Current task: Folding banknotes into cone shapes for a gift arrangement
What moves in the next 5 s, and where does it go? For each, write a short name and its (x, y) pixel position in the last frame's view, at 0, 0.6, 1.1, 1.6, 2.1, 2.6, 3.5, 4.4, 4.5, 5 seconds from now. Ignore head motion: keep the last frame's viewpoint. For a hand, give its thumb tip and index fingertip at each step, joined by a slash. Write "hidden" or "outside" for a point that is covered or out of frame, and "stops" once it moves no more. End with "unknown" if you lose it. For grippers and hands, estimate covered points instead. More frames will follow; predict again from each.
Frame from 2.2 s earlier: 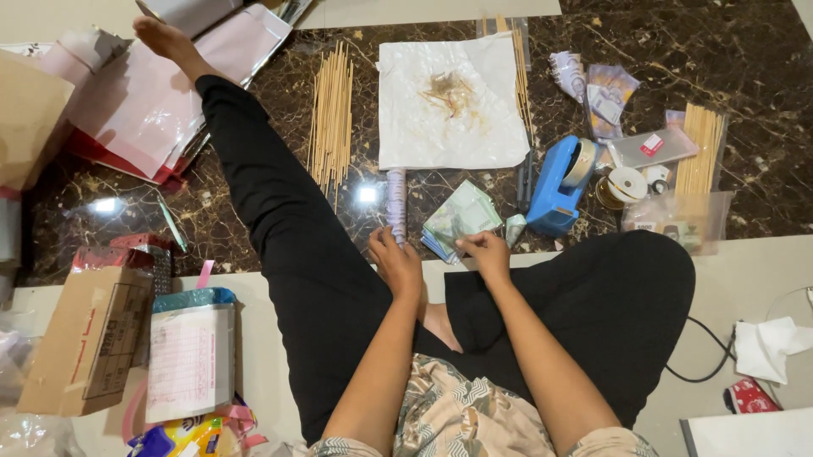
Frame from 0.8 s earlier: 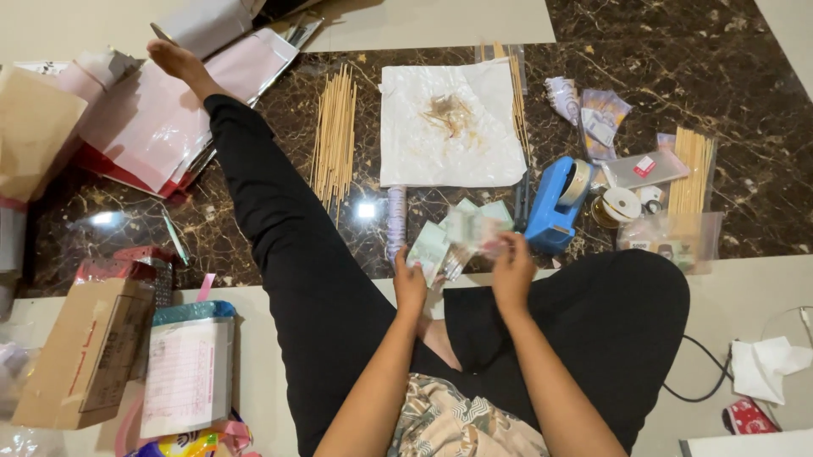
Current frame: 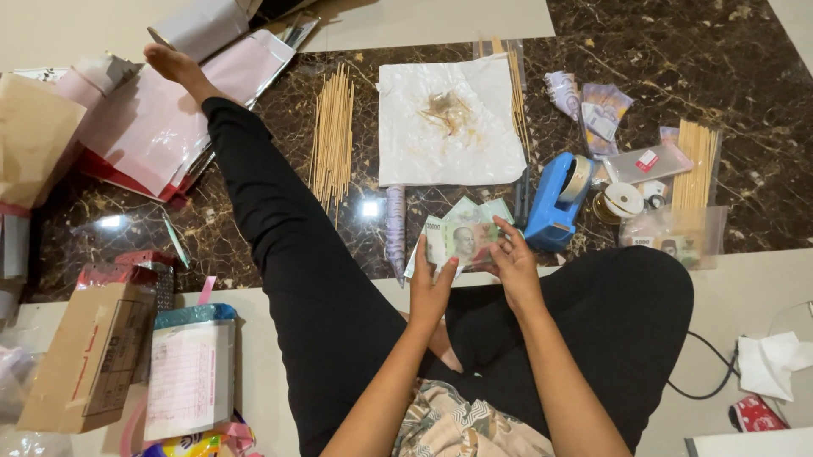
green banknote with portrait: (462, 241) (452, 254) (443, 257) (439, 256) (445, 258) (448, 257) (441, 256) (445, 262) stops
left hand: (457, 257)/(422, 232) (439, 252)/(419, 234) (435, 250)/(419, 238) (435, 253)/(414, 241) (435, 254)/(423, 252) (439, 253)/(425, 251) (425, 251)/(414, 249) (444, 256)/(431, 249) stops
right hand: (492, 245)/(498, 217) (469, 258)/(468, 232) (466, 254)/(476, 236) (455, 259)/(465, 253) (458, 249)/(469, 250) (465, 251)/(475, 236) (459, 263)/(475, 234) (458, 266)/(460, 249) (460, 263)/(464, 244) (458, 255)/(467, 243)

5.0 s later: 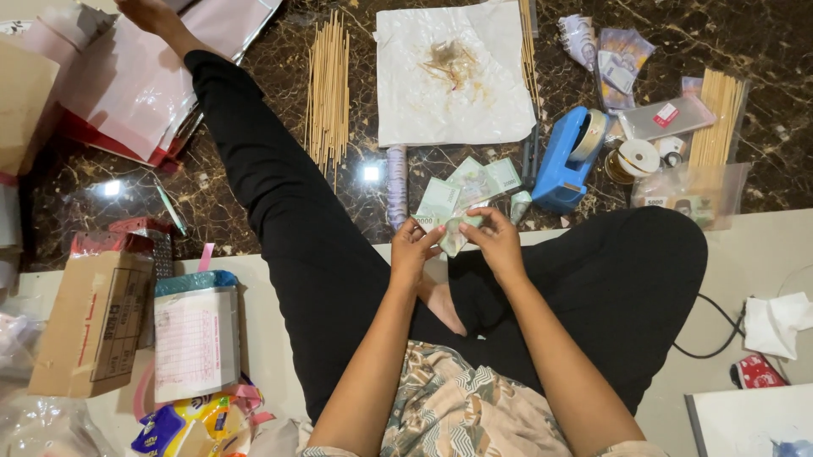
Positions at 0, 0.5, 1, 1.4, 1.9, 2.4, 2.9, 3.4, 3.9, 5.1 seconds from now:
green banknote with portrait: (450, 232) (450, 232) (448, 230) (443, 231) (443, 226) (445, 232) (448, 230) (449, 231) (441, 227) (445, 217)
left hand: (444, 228)/(433, 220) (443, 227)/(431, 221) (430, 224)/(418, 220) (426, 224)/(415, 220) (428, 221)/(417, 216) (437, 225)/(425, 221) (445, 224)/(428, 219) (446, 225)/(431, 219) (426, 222)/(414, 218) (437, 228)/(427, 221)
right hand: (460, 227)/(468, 214) (460, 226)/(469, 213) (469, 220)/(484, 201) (463, 223)/(482, 192) (459, 230)/(478, 197) (456, 228)/(473, 214) (457, 228)/(471, 201) (458, 229)/(470, 206) (455, 229)/(470, 212) (479, 221)/(478, 199)

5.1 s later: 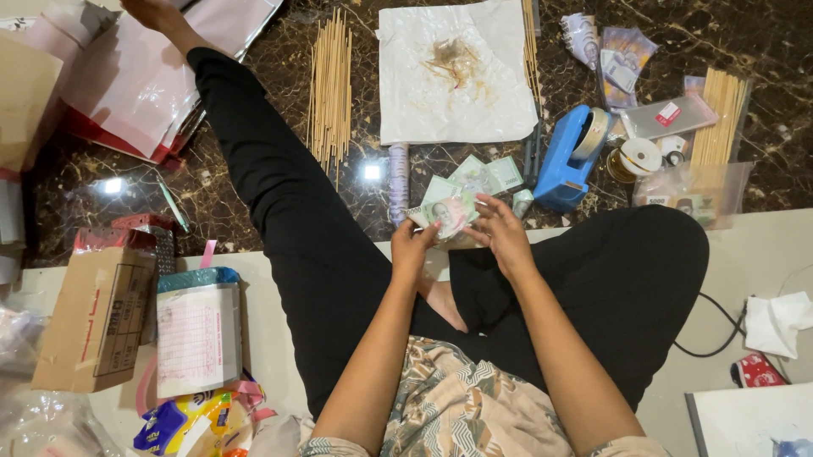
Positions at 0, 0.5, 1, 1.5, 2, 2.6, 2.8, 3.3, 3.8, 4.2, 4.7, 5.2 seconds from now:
green banknote with portrait: (447, 213) (451, 221) (457, 220) (451, 217) (468, 202) (473, 223) stops
purple banknote cone: hidden hidden hidden hidden (399, 221) (398, 218) (403, 217) (442, 222) (435, 205) (449, 211) (442, 212) (437, 204)
left hand: (439, 225)/(428, 219) (449, 230)/(436, 211) (457, 232)/(444, 212) (434, 219)/(419, 205) (415, 224)/(390, 217) (407, 219)/(379, 203) (412, 224)/(391, 212) (439, 222)/(432, 222) (418, 213)/(412, 219) (440, 231)/(428, 229) (441, 233)/(429, 227) (417, 213)/(408, 218)
right hand: (481, 218)/(480, 196) (466, 219)/(472, 194) (466, 218)/(481, 189) (482, 208)/(484, 193) (498, 209)/(507, 196) (494, 224)/(509, 203) (488, 228)/(505, 205) (446, 244)/(453, 214) (489, 205)/(491, 198) (481, 214)/(484, 199) (461, 227)/(467, 209) (482, 213)/(482, 202)

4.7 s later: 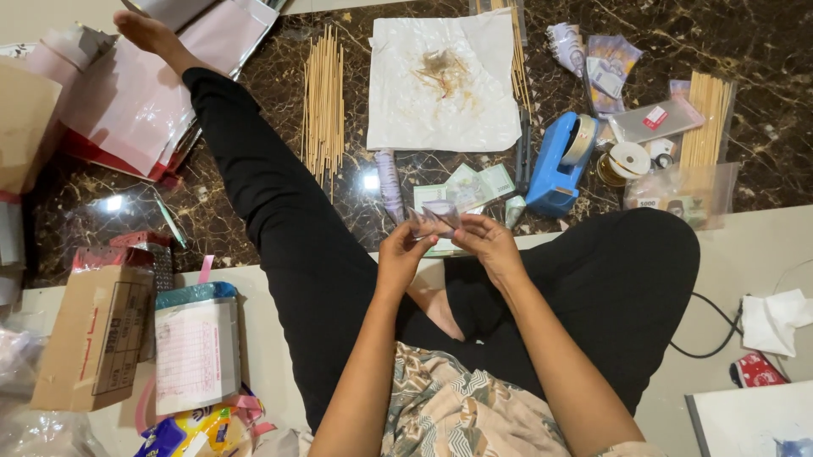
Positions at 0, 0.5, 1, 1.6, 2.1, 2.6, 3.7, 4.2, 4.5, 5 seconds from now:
purple banknote cone: (436, 220) (431, 212) (440, 218) (440, 221) (435, 220) (433, 221) (433, 210) (434, 216) (428, 217) (416, 219)
left hand: (436, 241)/(423, 235) (411, 222)/(402, 227) (424, 225)/(434, 221) (433, 230)/(442, 239) (425, 221)/(421, 220) (416, 218)/(415, 220) (424, 230)/(421, 225) (424, 228)/(425, 228) (427, 233)/(420, 233) (411, 222)/(394, 217)
right hand: (455, 234)/(461, 216) (475, 220)/(475, 208) (468, 226)/(465, 218) (467, 226)/(463, 218) (457, 231)/(457, 221) (454, 236)/(455, 224) (466, 225)/(468, 216) (458, 226)/(463, 216) (450, 233)/(458, 220) (450, 239)/(456, 226)

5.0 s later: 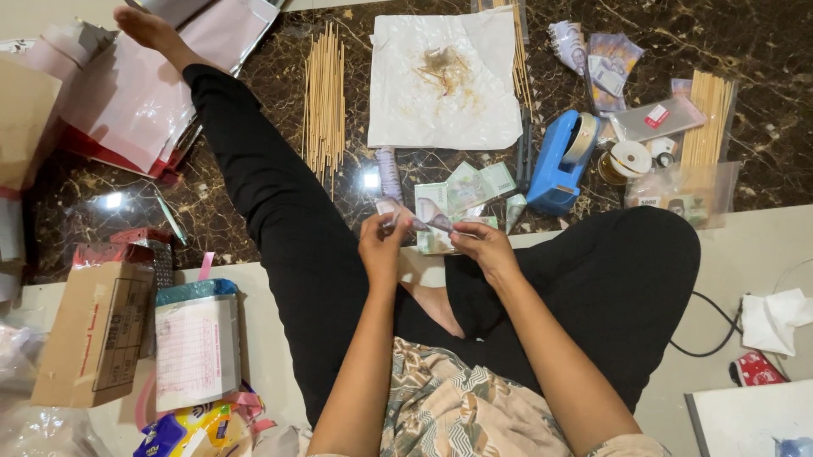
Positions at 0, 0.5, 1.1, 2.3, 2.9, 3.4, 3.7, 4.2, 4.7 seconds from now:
green banknote with portrait: (457, 236) (457, 236) (457, 232) (453, 213) (445, 216) (449, 213) (452, 213) (457, 224) (459, 229)
purple banknote cone: (417, 217) (411, 217) (391, 225) (381, 234) stops
left hand: (411, 221)/(394, 215) (404, 219)/(386, 213) (408, 230)/(391, 225) (428, 212)/(405, 214) (439, 215)/(412, 198) (441, 217)/(403, 178) (439, 216)/(417, 182) (445, 217)/(430, 188) (453, 222)/(429, 187)
right hand: (450, 238)/(456, 224) (450, 241)/(454, 229) (455, 243)/(459, 226) (470, 227)/(456, 207) (465, 219)/(478, 202) (463, 223)/(473, 200) (464, 224)/(470, 204) (470, 229)/(467, 220) (462, 245)/(465, 220)

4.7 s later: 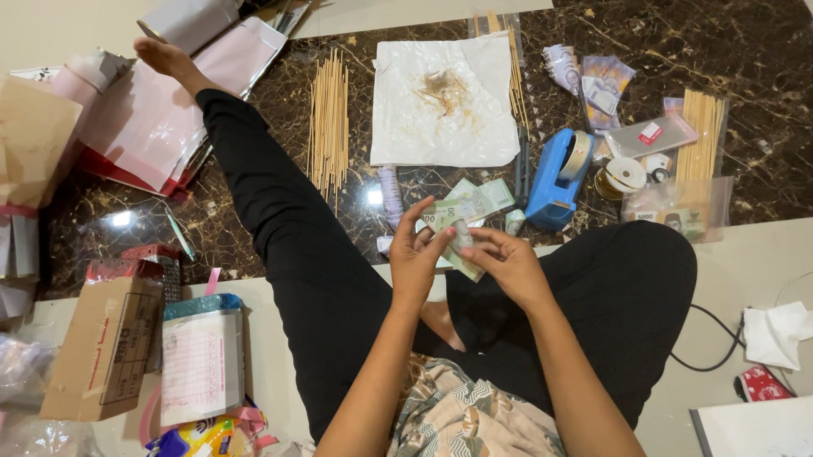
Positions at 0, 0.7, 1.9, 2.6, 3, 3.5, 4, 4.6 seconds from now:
green banknote with portrait: (455, 237) (469, 222) (444, 246) stops
left hand: (455, 233)/(432, 199) (470, 241)/(459, 225) (410, 240)/(405, 230) stops
right hand: (464, 255)/(467, 231) (475, 235)/(476, 232) (485, 258)/(481, 247) (478, 239)/(479, 238) (474, 243)/(478, 239) (470, 248)/(473, 230) stops

